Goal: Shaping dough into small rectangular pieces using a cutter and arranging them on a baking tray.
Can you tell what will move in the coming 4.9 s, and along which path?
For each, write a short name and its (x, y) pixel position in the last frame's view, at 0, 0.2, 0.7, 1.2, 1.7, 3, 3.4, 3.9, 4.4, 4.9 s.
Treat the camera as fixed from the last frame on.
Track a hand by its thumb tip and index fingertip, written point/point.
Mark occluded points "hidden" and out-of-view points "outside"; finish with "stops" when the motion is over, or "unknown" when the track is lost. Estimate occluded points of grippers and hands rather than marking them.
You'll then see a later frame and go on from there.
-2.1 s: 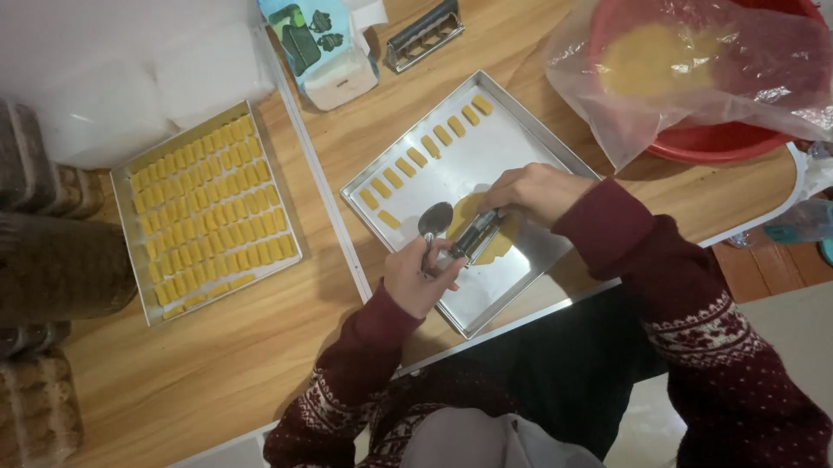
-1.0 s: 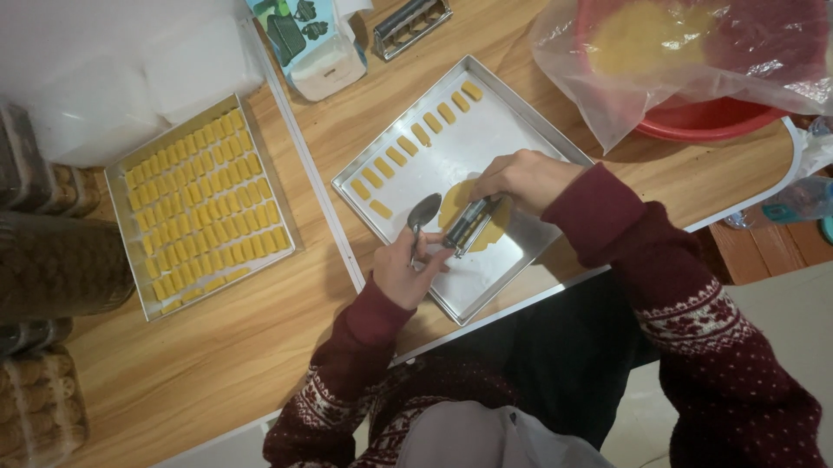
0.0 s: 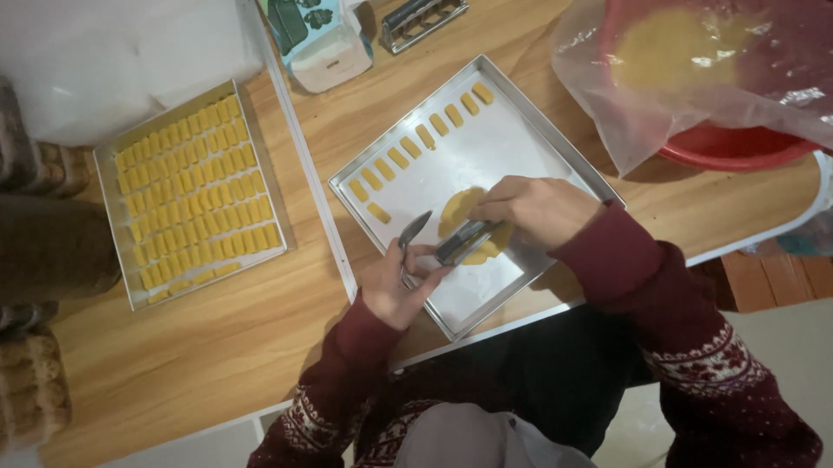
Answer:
metal dough cutter with black handle: (466, 239) (472, 236) (475, 231) (475, 235) (474, 238) (474, 236) (473, 236) (463, 243) (454, 240) (443, 244)
metal spoon: (407, 242) (413, 241) (422, 246) (419, 247) (422, 247) (427, 248) (432, 247) (375, 236) (346, 264) (334, 279)
left hand: (443, 267)/(414, 268) (450, 265)/(420, 270) (457, 264)/(425, 270) (452, 270)/(421, 278) (452, 265)/(423, 273) (456, 266)/(425, 271) (463, 268)/(432, 272) (399, 235)/(386, 262) (366, 277)/(361, 286) (349, 292)/(342, 304)
right hand: (516, 216)/(475, 217) (509, 208)/(483, 209) (505, 196)/(482, 203) (506, 201)/(485, 209) (504, 202)/(486, 212) (507, 200)/(483, 212) (515, 197)/(485, 213) (443, 182)/(444, 135) (458, 159)/(492, 115) (451, 161)/(476, 123)

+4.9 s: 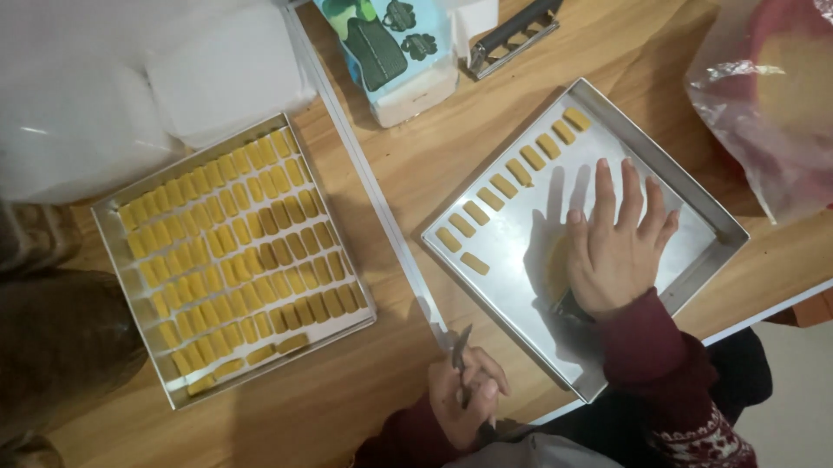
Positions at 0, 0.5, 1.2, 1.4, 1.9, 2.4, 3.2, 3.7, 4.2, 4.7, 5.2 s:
metal dough cutter with black handle: (573, 304) (573, 296) (592, 280) (582, 293) (577, 295) (614, 265) (589, 303) (595, 293) (590, 298) (607, 268) (606, 263)
metal spoon: (461, 361) (459, 350) (450, 344) (452, 342) (453, 335) (446, 330) (445, 331) (443, 327) stops
left hand: (492, 380)/(474, 391) (489, 364)/(477, 379) (474, 359)/(473, 373) (472, 360)/(474, 371) (472, 350)/(483, 365) (466, 344)/(469, 357) (459, 340)/(476, 362) (455, 340)/(483, 364) (455, 332)/(462, 354) (457, 333)/(459, 351) (459, 331)/(477, 358)
right hand: (582, 211)/(603, 166) (596, 218)/(588, 170) (645, 182)/(627, 142) (585, 190)/(609, 149) (583, 191)/(588, 156) (549, 253)/(548, 197) (578, 231)/(571, 180) (592, 186)/(586, 134) (592, 183)/(592, 144) (539, 256)/(530, 211) (543, 255)/(533, 224)

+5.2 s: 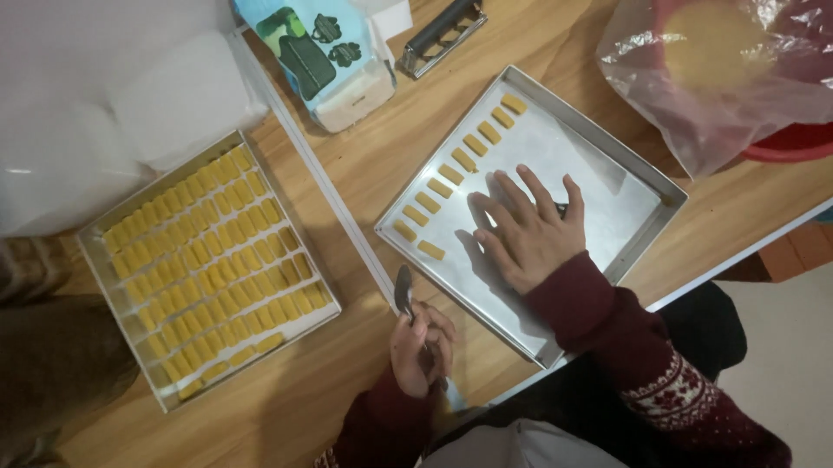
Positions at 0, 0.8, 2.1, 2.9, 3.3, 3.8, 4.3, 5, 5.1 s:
metal dough cutter with black handle: (549, 237) (539, 256) (555, 243) (535, 270) (531, 278) (553, 236) (535, 267) (541, 256) (548, 257)
left hand: (420, 315)/(443, 340) (419, 317)/(427, 335) (411, 311)/(434, 322) (409, 314)/(444, 328) (412, 300)/(430, 312) (411, 305)/(439, 317) (413, 309)/(441, 338) (418, 314)/(423, 329) (419, 314)/(425, 330)
right hand: (485, 235)/(479, 207) (519, 178)/(489, 155) (463, 270)/(450, 228) (499, 180)/(495, 155) (490, 198)/(494, 164) (460, 280)/(452, 242) (562, 254)/(507, 234) (578, 251)/(545, 251) (581, 253)/(547, 251)

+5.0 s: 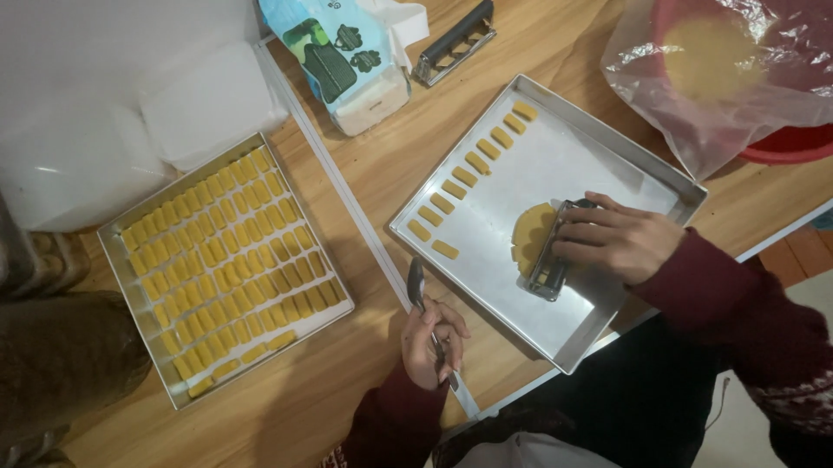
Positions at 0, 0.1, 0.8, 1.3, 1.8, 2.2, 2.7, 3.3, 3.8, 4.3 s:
metal dough cutter with black handle: (553, 254) (561, 254) (563, 262) (607, 186) (535, 255) (536, 255) (534, 212) (599, 182) (619, 186) (619, 186)
metal spoon: (423, 308) (424, 307) (466, 309) (458, 311) (453, 308) (453, 307) (455, 307) (450, 313) (489, 275) (659, 179)
left hand: (433, 310)/(437, 326) (434, 309)/(439, 326) (513, 338)/(470, 282) (505, 335)/(461, 275) (499, 328)/(450, 274) (499, 331)/(451, 271) (501, 331)/(452, 270) (474, 328)/(447, 287) (529, 310)/(521, 249) (585, 272)/(556, 229)
right hand: (588, 250)/(556, 250) (591, 251)/(559, 249) (589, 258)/(562, 258) (653, 175)/(637, 172) (568, 242)/(533, 236) (555, 233)/(530, 237) (563, 218)/(538, 207) (608, 193)/(614, 188) (577, 321)/(548, 287) (629, 212)/(624, 212)

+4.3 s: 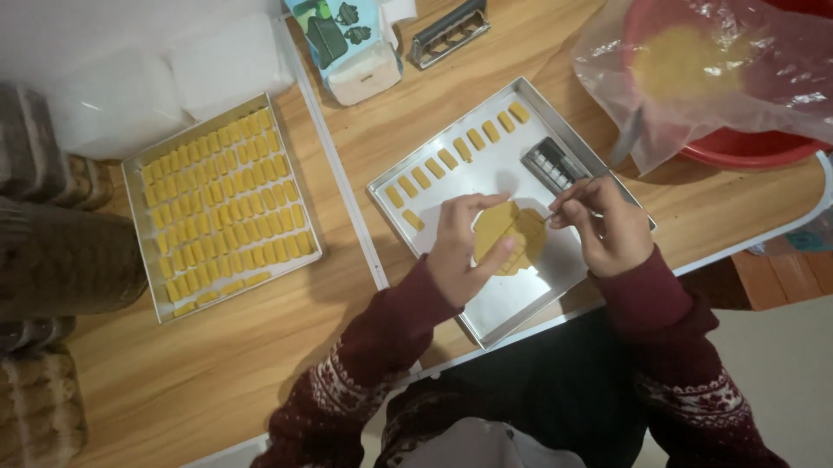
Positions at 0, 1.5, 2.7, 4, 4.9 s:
metal spoon: (601, 172) (613, 214) (586, 237) (569, 275) (577, 278)
left hand: (514, 245)/(494, 203) (464, 245)/(467, 238) (459, 243)/(466, 237) (470, 247)/(468, 236) (456, 250)/(466, 240)
right hand: (573, 201)/(568, 201) (568, 225)/(565, 215) (560, 254)/(547, 243) (543, 280)/(527, 277) (525, 279)/(518, 272)

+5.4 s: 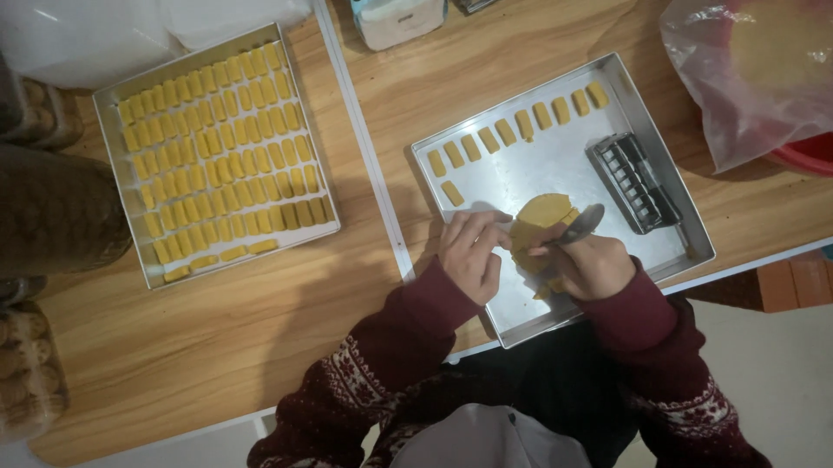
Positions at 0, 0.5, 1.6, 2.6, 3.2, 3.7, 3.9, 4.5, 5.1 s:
metal spoon: (570, 233) (564, 243) (638, 265) (600, 215) (568, 227) (567, 234) (563, 236) (556, 244) (524, 204)
left hand: (483, 247)/(503, 249) (484, 246)/(504, 249) (487, 244)/(502, 253) (529, 255)/(501, 265) (511, 247)/(509, 245) (506, 248)/(511, 241) (506, 248)/(511, 240) (505, 249)/(510, 244) (476, 258)/(511, 236)
right hand: (550, 249)/(548, 245) (555, 243)/(533, 246) (587, 293)/(584, 292) (568, 227)/(576, 210) (550, 226)/(541, 232) (553, 228)/(538, 240) (552, 231)/(537, 241) (548, 243)/(533, 253) (522, 218)/(528, 227)

